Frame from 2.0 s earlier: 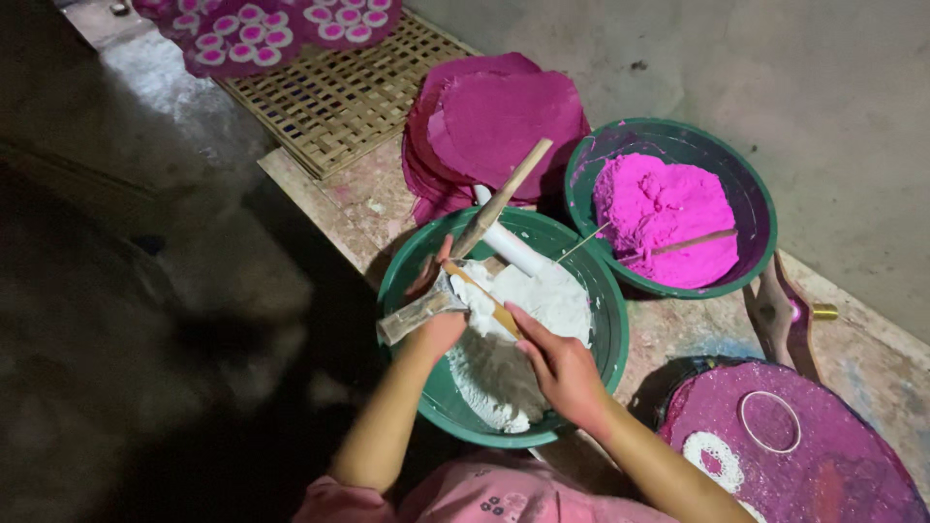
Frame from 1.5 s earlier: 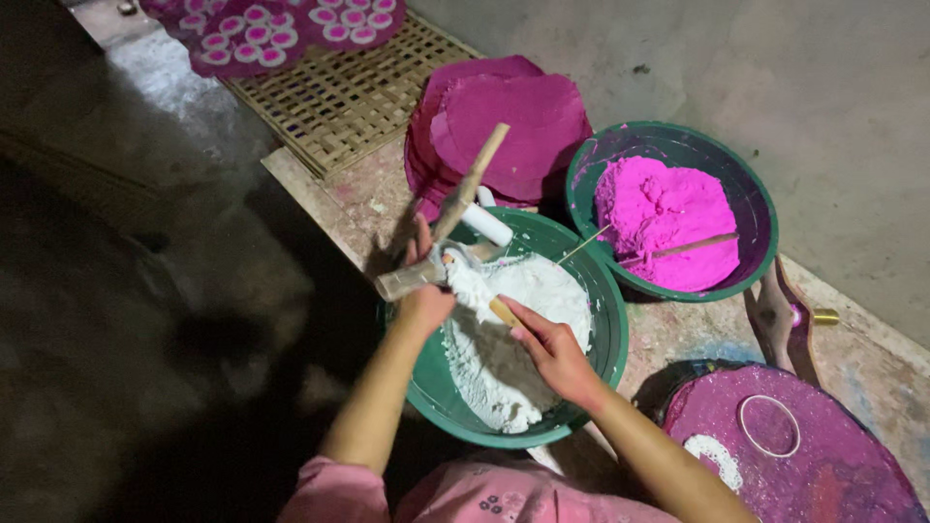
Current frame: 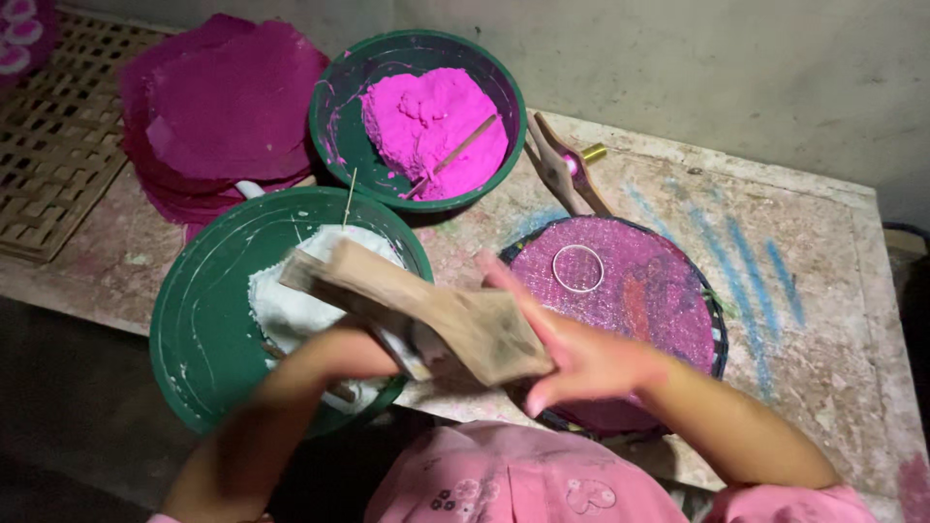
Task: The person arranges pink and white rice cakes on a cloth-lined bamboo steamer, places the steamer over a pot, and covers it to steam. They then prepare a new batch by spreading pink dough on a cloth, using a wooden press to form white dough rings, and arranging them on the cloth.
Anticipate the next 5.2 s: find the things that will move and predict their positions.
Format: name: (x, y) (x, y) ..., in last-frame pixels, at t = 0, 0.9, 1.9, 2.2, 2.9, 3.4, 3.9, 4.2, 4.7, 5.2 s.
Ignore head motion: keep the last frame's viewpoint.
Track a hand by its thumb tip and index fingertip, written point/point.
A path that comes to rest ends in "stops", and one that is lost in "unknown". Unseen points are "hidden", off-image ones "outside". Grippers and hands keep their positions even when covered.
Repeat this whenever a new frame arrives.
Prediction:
wooden press half with brass barrel: (371, 320) (330, 305) (701, 258) (750, 298) (725, 310) (674, 310) (574, 354) (531, 333) (554, 321) (541, 343)
wooden press plunger with white piston: (472, 327) (336, 327) (778, 297) (832, 340) (795, 354) (734, 340) (601, 320) (555, 312) (576, 304) (567, 323)
thin white guide ring: (578, 267) (578, 267) (578, 267) (578, 267) (542, 313) (545, 336) (533, 338) stops
left hand: (435, 353)/(449, 318) (277, 282)/(255, 255) (513, 284)/(500, 265) (498, 339)/(478, 313) (532, 346)/(533, 333) (545, 357)/(549, 328) (486, 258)/(511, 257) (454, 254)/(472, 257) (480, 243)/(495, 248) (472, 264)/(490, 266)
right hand: (521, 407)/(490, 297) (396, 377)/(399, 320) (702, 385)/(671, 307) (736, 414)/(719, 343) (712, 419)/(699, 355) (697, 419)/(662, 362) (646, 346)/(635, 398) (593, 335)/(608, 382) (600, 328)/(610, 339) (598, 345)/(607, 380)

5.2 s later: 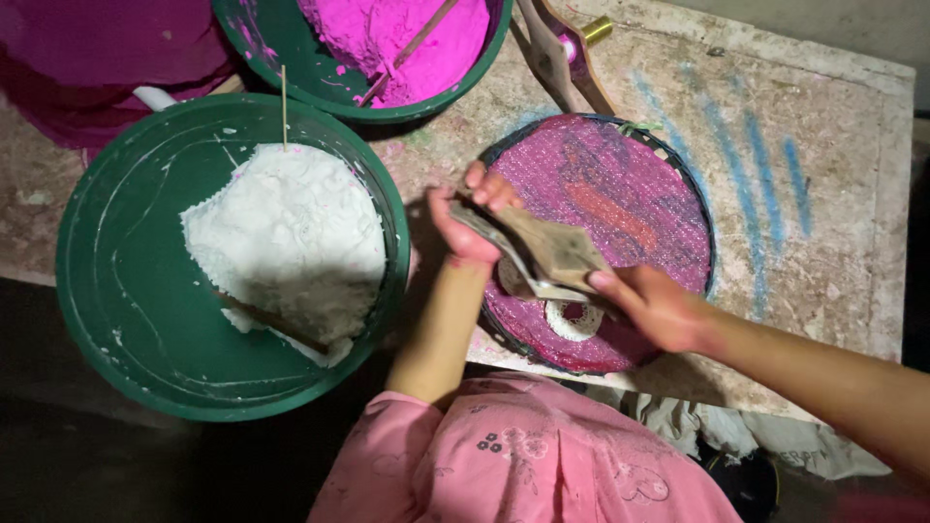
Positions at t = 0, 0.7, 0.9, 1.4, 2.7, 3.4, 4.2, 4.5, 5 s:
wooden press half with brass barrel: (530, 273) (742, 255) (751, 264) (717, 289) (531, 252) (539, 237) (637, 204) (696, 238) (557, 253)
wooden press plunger with white piston: (559, 250) (816, 266) (826, 278) hidden (553, 228) (559, 215) (670, 192) (737, 237) (620, 236)
thin white guide ring: (519, 279) (548, 275) (553, 215) (559, 266) (559, 266) (559, 266) (559, 266) (553, 262) (546, 208)
left hand: (447, 183)/(469, 185) (533, 298)/(530, 213) (519, 232)/(497, 164) (484, 275)/(480, 226) (418, 145)/(450, 167) (439, 135)/(459, 158) (535, 254)/(517, 186) (533, 284)/(525, 200) (574, 271)/(576, 203)
right hand: (594, 275)/(601, 307) (840, 333)/(723, 290) (834, 337)/(709, 315) (699, 341)/(680, 373) (593, 246)/(593, 275) (588, 241)/(593, 232) (717, 240)/(699, 263) (763, 296)/(702, 312) (655, 320)/(657, 276)

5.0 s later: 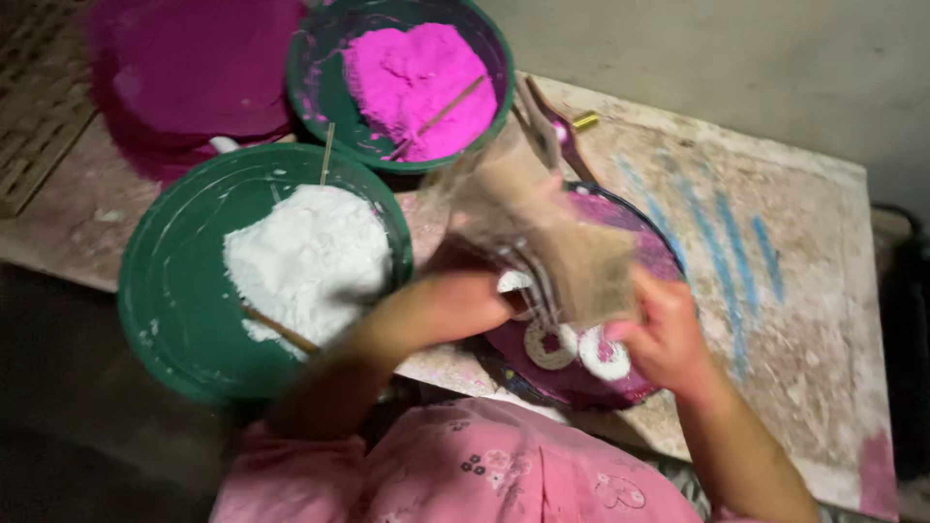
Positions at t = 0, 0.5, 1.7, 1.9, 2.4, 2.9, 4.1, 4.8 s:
wooden press half with brass barrel: (530, 276) (364, 406) (197, 314) (192, 312) (192, 310) (244, 306) (204, 303) (233, 308)
wooden press plunger with white piston: (581, 264) (400, 408) (177, 219) (166, 219) (167, 215) (261, 216) (199, 218) (270, 215)
flat wooden spatula for white dough: (283, 333) (283, 333) (285, 319) (305, 320) (359, 323) (296, 272) (356, 327) (302, 282)
thin white guide ring: (531, 252) (531, 230) stops
left hand: (546, 294)/(544, 233) (365, 392)/(373, 375) (226, 297)/(187, 281) (226, 296)/(190, 280) (224, 291)/(189, 276) (274, 298)/(227, 254) (235, 284)/(170, 255) (269, 309)/(238, 266)
right hand: (608, 333)/(617, 305) (433, 411)/(433, 352) (323, 327)/(321, 321) (305, 301)/(310, 296) (381, 314)/(374, 319) (331, 254)/(314, 252) (376, 305)/(358, 309) (354, 286)/(355, 284)

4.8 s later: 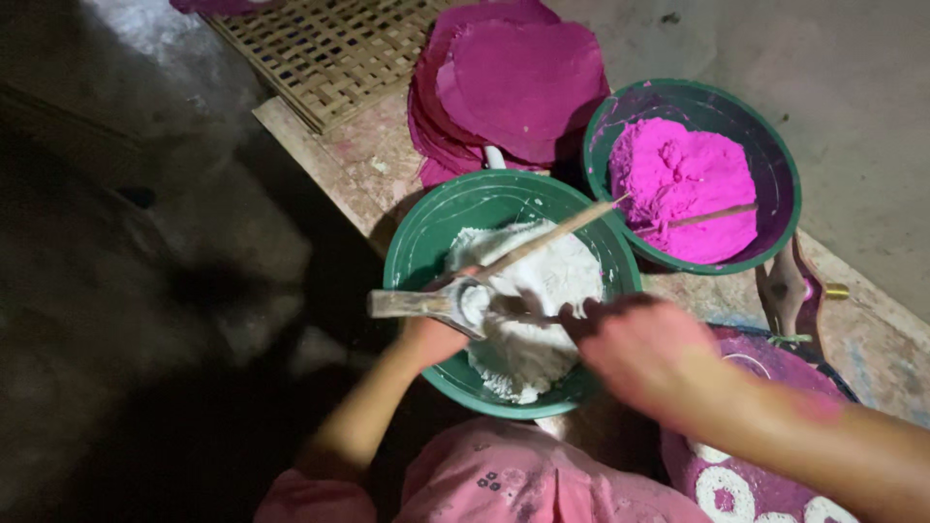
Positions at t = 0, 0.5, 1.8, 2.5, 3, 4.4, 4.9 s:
wooden press half with brass barrel: (462, 304) (477, 295) (542, 353) (684, 362) outside (746, 513) (719, 443)
wooden press plunger with white piston: (535, 247) (541, 245) (685, 378) (779, 436) outside outside (769, 447)
flat wooden spatula for white dough: (530, 315) (519, 308) hidden hidden (511, 376) stops
round bamboo steamer tray lined with pink cloth: (763, 436) (763, 436) (763, 436) (763, 436) (737, 457) (797, 469) (797, 469)
left hand: (488, 321)/(484, 273) (492, 307)/(490, 260) (574, 386)/(578, 360) (662, 394)/(673, 365) (680, 360)/(678, 329) (736, 371)/(806, 378) (680, 323)/(697, 330)
right hand: (606, 357)/(603, 354) (574, 337)/(571, 329) (676, 401)/(697, 319) outside/(703, 452) outside outside (808, 500)/outside

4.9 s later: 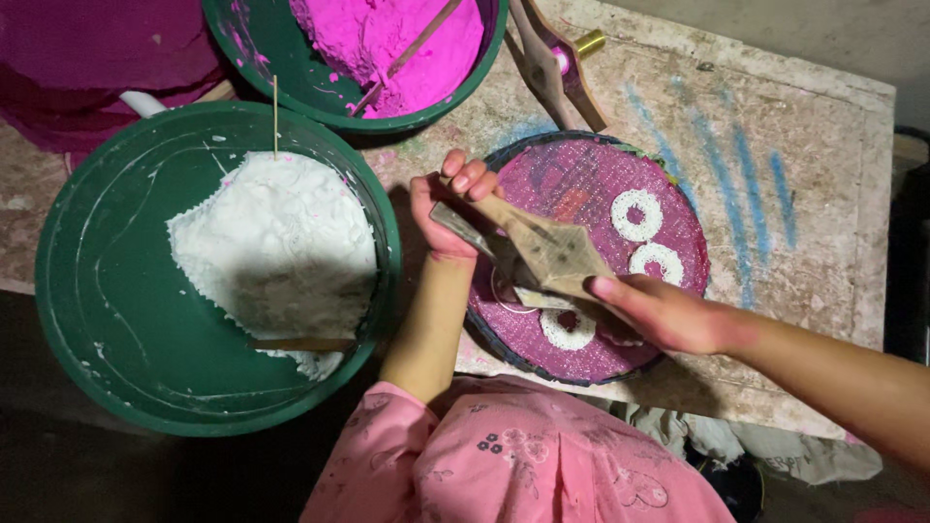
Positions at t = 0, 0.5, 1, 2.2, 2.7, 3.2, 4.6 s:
wooden press half with brass barrel: (516, 279) (539, 263) (514, 281) (778, 268) (759, 271) (760, 282) (574, 319)
wooden press plunger with white piston: (555, 254) (576, 248) (549, 264) (842, 301) (825, 301) (811, 315) (615, 298)
round bamboo steamer tray lined with pink cloth: (589, 256) (589, 256) (589, 256) (583, 260) (600, 250) (590, 229) (603, 260)
left hand: (428, 182)/(447, 178) (455, 166)/(477, 172) (439, 183)/(453, 189) (486, 203)/(458, 159) (516, 283)/(509, 234) (512, 286)/(514, 258) (497, 204)/(556, 187)
right hand: (599, 283)/(602, 334) (606, 279)/(616, 301) (584, 292)/(584, 319) (840, 367)/(736, 300) (824, 365)/(721, 306) (805, 379)/(721, 310) (654, 313)/(616, 344)

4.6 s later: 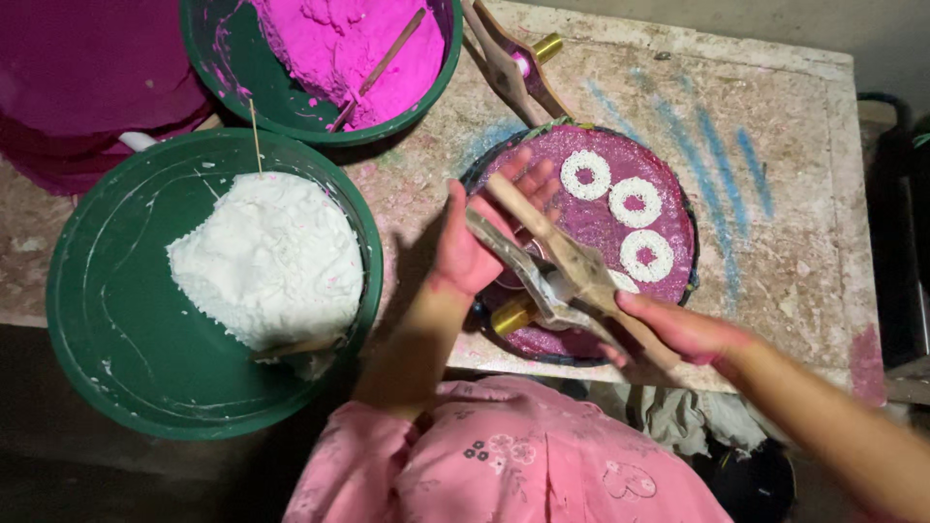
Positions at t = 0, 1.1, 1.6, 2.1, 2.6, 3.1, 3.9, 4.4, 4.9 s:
wooden press half with brass barrel: (549, 298) (517, 234) (543, 232) (622, 196) (781, 271) (684, 261) (307, 429) (146, 350) (223, 306)
wooden press plunger with white piston: (586, 273) (531, 215) (557, 213) (660, 195) (824, 280) (698, 321) (386, 422) (350, 366) (174, 236)
thin white guide ring: (516, 266) (516, 266) (516, 266) (517, 260) (576, 230) (596, 235) (596, 235) hidden hidden
left hand: (459, 192)/(515, 172) (422, 155)/(439, 171) (452, 164)/(471, 173) (519, 295)/(506, 220) (566, 266)/(578, 184) (657, 334)/(697, 200) (327, 464)/(344, 381) (193, 362)/(193, 328) (257, 335)/(275, 330)
right hand: (628, 287)/(599, 323) (556, 235)/(569, 234) (589, 230)/(606, 237) (692, 239)/(645, 253) (820, 342)/(745, 305) (725, 306)/(665, 347) (419, 384)/(373, 314) (384, 365)/(379, 319) (239, 221)/(160, 193)

